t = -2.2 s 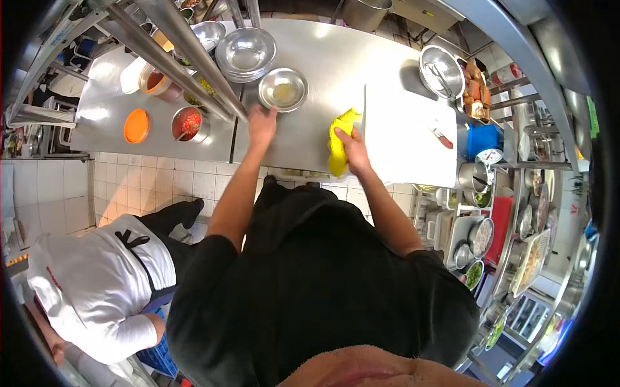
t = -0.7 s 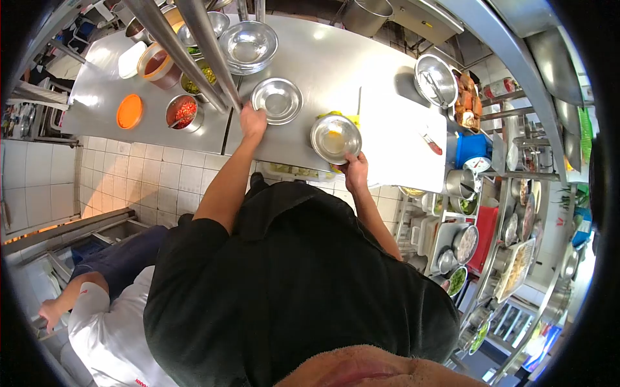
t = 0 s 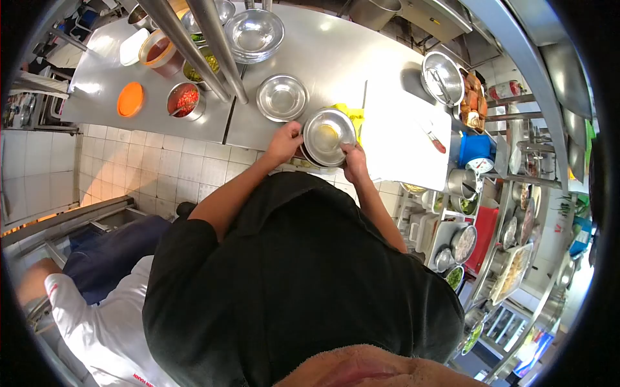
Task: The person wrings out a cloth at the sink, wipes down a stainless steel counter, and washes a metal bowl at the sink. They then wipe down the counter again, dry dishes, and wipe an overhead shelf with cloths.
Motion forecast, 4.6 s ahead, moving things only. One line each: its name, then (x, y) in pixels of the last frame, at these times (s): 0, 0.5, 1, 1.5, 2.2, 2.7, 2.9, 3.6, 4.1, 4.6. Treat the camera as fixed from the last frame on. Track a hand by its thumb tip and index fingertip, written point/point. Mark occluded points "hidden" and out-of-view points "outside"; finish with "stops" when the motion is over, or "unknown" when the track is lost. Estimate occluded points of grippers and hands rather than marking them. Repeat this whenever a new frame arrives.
small steel bowl: (329, 135) (335, 130) (345, 127) (344, 111) (284, 84) (284, 84) (284, 84) (284, 84) (284, 84) (277, 83)
small steel bowl: (282, 98) (280, 99) (244, 119) (275, 110) (305, 153) (403, 261) (423, 298) hidden hidden hidden
left hand: (304, 135)/(300, 132) (263, 102)/(255, 99) (226, 126)/(224, 124) (267, 123)/(261, 122) (283, 149)/(290, 139) (394, 250)/(397, 244) (422, 289)/(420, 284) (311, 214)/(304, 208) (288, 211)/(285, 211) (270, 107)/(263, 98)
right hand: (344, 143)/(342, 138) (349, 142)/(349, 135) (358, 140)/(358, 134) (356, 125)/(356, 119) (343, 181)/(354, 164) (388, 279)/(397, 277) (407, 307)/(412, 309) (512, 367)/(511, 369) (415, 301)/(412, 300) (363, 291)/(360, 291)

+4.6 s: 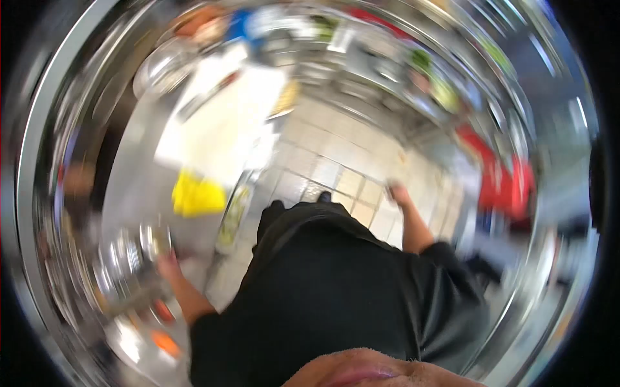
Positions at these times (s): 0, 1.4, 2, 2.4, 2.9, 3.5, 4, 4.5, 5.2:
small steel bowl: (155, 241) (449, 287) (422, 338) (434, 359) (436, 371) (455, 378) (480, 360) (481, 350) (479, 340)
left hand: (173, 251)/(167, 253) (464, 258)/(460, 256) (452, 261)/(451, 257) (449, 277)/(446, 274) (464, 335)/(463, 332) (495, 338)/(494, 337) (515, 339)/(515, 336) (518, 339)/(518, 338) (490, 341)/(489, 340)
right hand: (385, 190)/(384, 193) (444, 293)/(442, 290) (421, 337)/(420, 335) (433, 358)/(432, 357) (437, 370)/(435, 369) (453, 377)/(453, 376) (478, 361)/(478, 360) (480, 352)/(480, 350) (475, 332)/(473, 332)

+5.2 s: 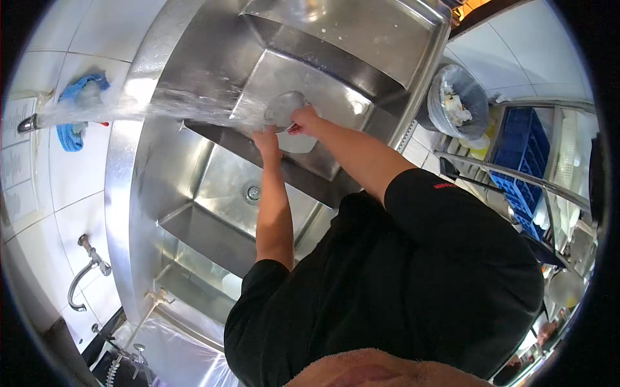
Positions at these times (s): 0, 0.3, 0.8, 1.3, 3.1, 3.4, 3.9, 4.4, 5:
small steel bowl: (286, 110) (300, 117) (311, 117) (316, 116) (336, 124) (410, 104) (447, 141) (471, 223) (345, 319)
small steel bowl: hidden hidden hidden hidden (341, 134) (410, 120) (441, 152) hidden hidden
faucet handle: (101, 123) hidden hidden hidden hidden (95, 117) (128, 150) (362, 294) hidden
left hand: (271, 122)/(271, 122) (291, 123)/(293, 122) (299, 122)/(301, 119) (295, 122)/(304, 117) (124, 116)/(113, 114) (120, 98)/(115, 94) (315, 117)/(301, 104) (468, 220)/(471, 208) (414, 210)/(412, 203)
right hand: (287, 125)/(288, 123) (308, 126)/(313, 122) (332, 114)/(337, 107) (331, 128)/(334, 123) (355, 125)/(342, 118) (427, 127)/(419, 111) (451, 157)/(455, 144) (474, 234)/(480, 228) (344, 321)/(343, 318)

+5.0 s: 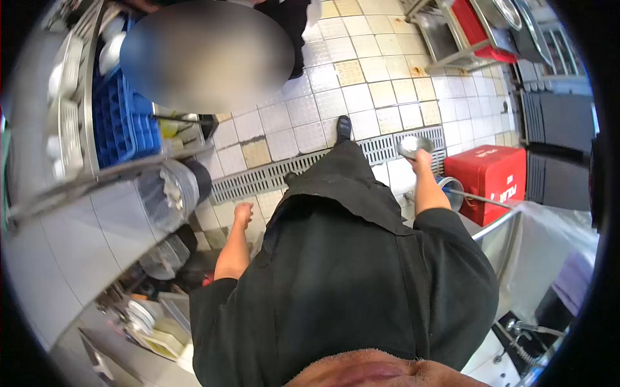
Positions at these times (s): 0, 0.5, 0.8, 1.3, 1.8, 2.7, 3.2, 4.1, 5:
small steel bowl: (415, 146) (430, 149) (441, 89) (436, 45) (429, 14) outside outside outside outside
left hand: (253, 204)/(251, 205) (337, 47)/(331, 47) (359, 9)/(354, 13) outside (334, 16)/(333, 20) outside outside outside outside
right hand: (416, 150)/(415, 147) (429, 152)/(433, 151) (446, 100)/(448, 97) (461, 103)/(462, 106) (433, 20)/(434, 18) outside outside outside outside

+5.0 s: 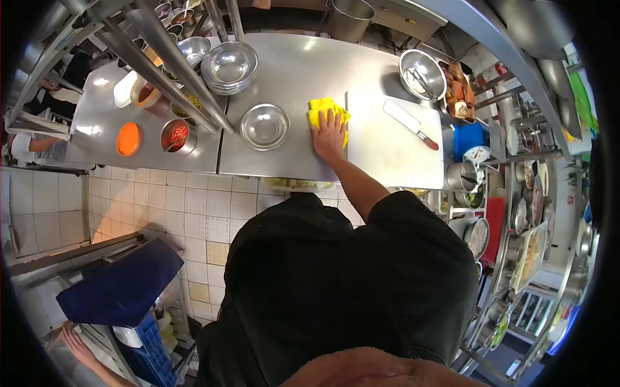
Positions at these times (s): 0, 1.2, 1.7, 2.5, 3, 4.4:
yellow cloth: (328, 116) (343, 75) (307, 112) (308, 109) (310, 109) (212, 163)
left hand: (234, 259)/(233, 257) (267, 281)/(268, 282) (238, 228)/(234, 228) (243, 233)/(242, 238) (220, 196)/(223, 205) (203, 154)/(207, 151)
right hand: (313, 127)/(323, 112) (340, 81)/(338, 75) (302, 123)/(305, 113) (302, 120)/(305, 110) (301, 121)/(307, 111) (273, 163)/(260, 160)

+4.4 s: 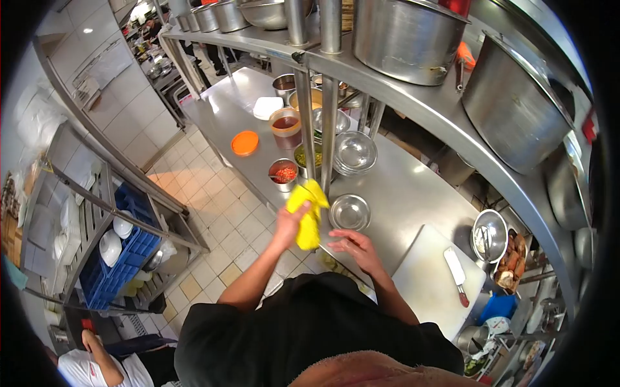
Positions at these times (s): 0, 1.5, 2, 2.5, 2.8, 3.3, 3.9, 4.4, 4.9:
yellow cloth: (307, 211) (307, 245) (356, 264) (380, 247) (374, 249) stops
left hand: (306, 201)/(308, 201) (314, 244)/(311, 242) (355, 273)/(352, 264) (359, 262)/(366, 245) (318, 260)/(323, 253) (317, 253)/(322, 246) (313, 222)/(313, 208) (294, 226)/(296, 210) (290, 232)/(295, 210)
right hand: (344, 240)/(337, 233) (368, 274)/(385, 256) (373, 272)/(386, 258) (396, 280)/(400, 275) (372, 270)/(382, 262) (354, 265)/(369, 254) (354, 272)/(376, 261) (348, 275)/(377, 259) (349, 275)/(378, 259)

